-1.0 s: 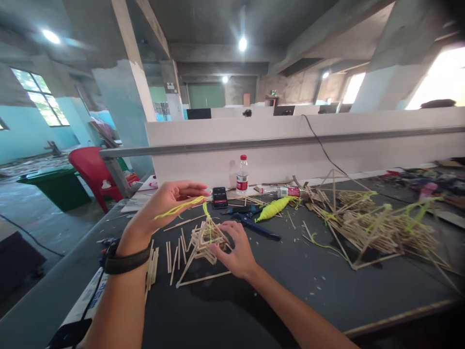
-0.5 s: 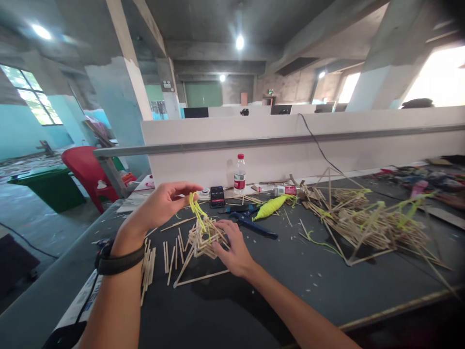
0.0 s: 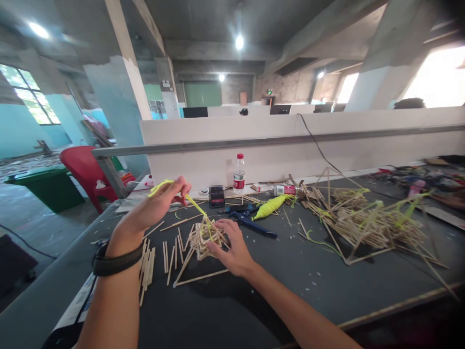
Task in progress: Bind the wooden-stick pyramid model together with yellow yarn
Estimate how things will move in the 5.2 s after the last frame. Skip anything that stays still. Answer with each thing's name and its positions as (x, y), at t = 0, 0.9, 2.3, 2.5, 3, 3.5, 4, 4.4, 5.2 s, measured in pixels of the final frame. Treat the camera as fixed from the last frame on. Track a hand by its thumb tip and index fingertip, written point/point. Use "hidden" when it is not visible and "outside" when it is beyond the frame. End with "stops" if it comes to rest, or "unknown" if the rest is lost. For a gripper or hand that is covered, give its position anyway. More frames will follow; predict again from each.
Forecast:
left hand: (185, 180)/(183, 198) (191, 180)/(193, 200) stops
right hand: (210, 245)/(212, 228) (220, 220)/(216, 232) (217, 214)/(218, 228) (215, 216)/(216, 222) (217, 215)/(216, 227) (218, 216)/(210, 220) (228, 215)/(228, 228) (239, 207)/(238, 205) (222, 220)/(217, 219)

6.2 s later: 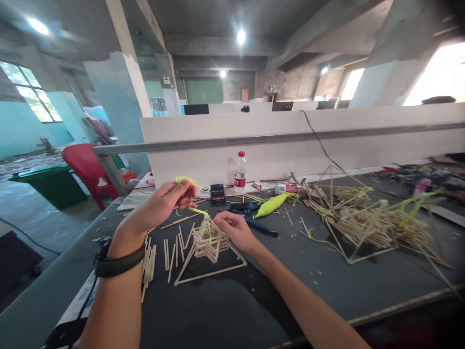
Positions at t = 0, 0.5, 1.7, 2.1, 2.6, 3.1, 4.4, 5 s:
right hand: (218, 220)/(214, 225) (227, 210)/(224, 219) (217, 216)/(212, 205) (220, 210)/(215, 216) (217, 216)/(217, 221) (216, 216)/(212, 217) (223, 209)/(224, 216) (222, 200)/(222, 205)

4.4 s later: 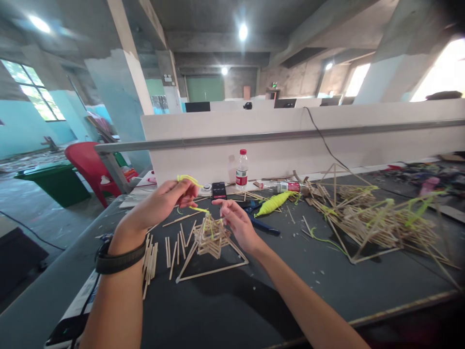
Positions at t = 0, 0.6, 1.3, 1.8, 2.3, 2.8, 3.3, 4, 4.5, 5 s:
yellow yarn strand: (193, 198) (192, 199) (195, 195) (200, 194) (209, 183) (202, 181) (206, 191) (204, 187) (208, 179) (212, 183)
black and blue utility knife: (241, 203) (241, 203) (241, 203) (241, 203) (241, 203) (241, 203) (238, 202) (247, 187) (236, 202) (235, 196)
left hand: (194, 180)/(196, 197) (193, 179)/(195, 197) (192, 170)/(197, 187) (211, 192)/(213, 188) (209, 196)/(207, 206) (198, 184)/(202, 195) (205, 190)/(208, 200) (201, 182)/(202, 194) (206, 177)/(211, 191) (209, 178)/(218, 189)
right hand: (224, 207)/(225, 214) (223, 198)/(223, 203) (212, 211)/(205, 197) (210, 193)/(211, 201) (224, 187)/(219, 178) (242, 204)/(241, 200) (239, 205)/(241, 199) (251, 184)/(253, 193) (242, 210)/(235, 203) (236, 204)/(233, 197)

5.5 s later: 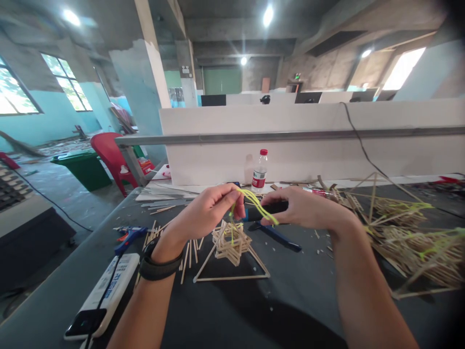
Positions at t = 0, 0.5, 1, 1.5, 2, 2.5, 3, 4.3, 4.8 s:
wooden-stick pyramid model: (232, 246) (232, 224) (241, 197) (237, 204) (230, 202) (225, 199) (230, 205) (222, 219) (230, 228)
yellow yarn strand: (243, 195) (243, 188) (237, 171) (231, 173) (223, 177) (220, 171) (226, 179) (223, 191) (226, 200)
black and blue utility knife: (262, 210) (256, 198) (266, 173) (260, 176) (250, 178) (252, 175) (254, 181) (259, 201) (254, 195)
left hand: (241, 193)/(244, 213) (236, 186)/(233, 206) (226, 176)/(228, 192) (229, 174)/(230, 182) (229, 180)/(230, 188) (216, 173)/(213, 191) (228, 182)/(227, 191) (224, 181)/(224, 186) (228, 182)/(229, 188)
right hand: (264, 221)/(260, 210) (259, 206)/(258, 195) (266, 182)/(272, 172) (262, 183)/(264, 172) (254, 184)/(255, 173) (256, 181)/(255, 170) (256, 187)/(259, 178) (262, 210)/(258, 198) (259, 200)/(252, 191)

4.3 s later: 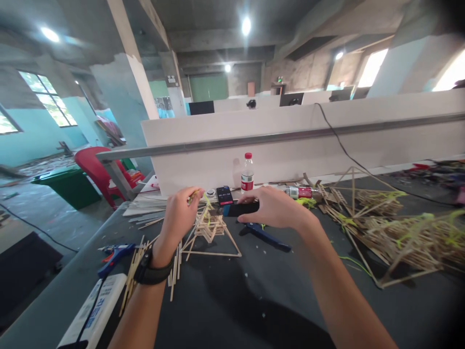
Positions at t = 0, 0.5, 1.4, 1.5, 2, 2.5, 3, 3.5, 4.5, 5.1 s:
wooden-stick pyramid model: (209, 228) (217, 236) (215, 230) (215, 229) (217, 234) (216, 232) (217, 232) (216, 234) (214, 233) (220, 228)
yellow yarn strand: (205, 201) (206, 210) (204, 213) (205, 214) (205, 216) (206, 215) (208, 213) (206, 213) (201, 210) (206, 205)
black and blue utility knife: (238, 208) (233, 203) (233, 202) (232, 201) (232, 202) (233, 201) (234, 202) (235, 200) stops
right hand: (242, 217)/(239, 205) (238, 208)/(232, 198) (236, 205)/(233, 195) (234, 206)/(231, 196) (235, 206)/(231, 196) (236, 206)/(231, 196) (238, 206)/(232, 196) (240, 206)/(233, 193) stops

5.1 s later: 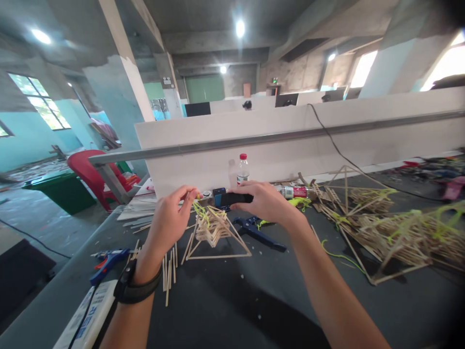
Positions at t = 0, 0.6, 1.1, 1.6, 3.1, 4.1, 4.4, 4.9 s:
wooden-stick pyramid model: (212, 231) (207, 237) (210, 237) (212, 234) (212, 239) stops
yellow yarn strand: (198, 207) (195, 211) (199, 211) (203, 207) (207, 211) (205, 217) stops
left hand: (198, 192)/(201, 197) (195, 191)/(197, 196) (199, 193)/(200, 197) (201, 194)/(204, 199) (204, 201)/(205, 206) stops

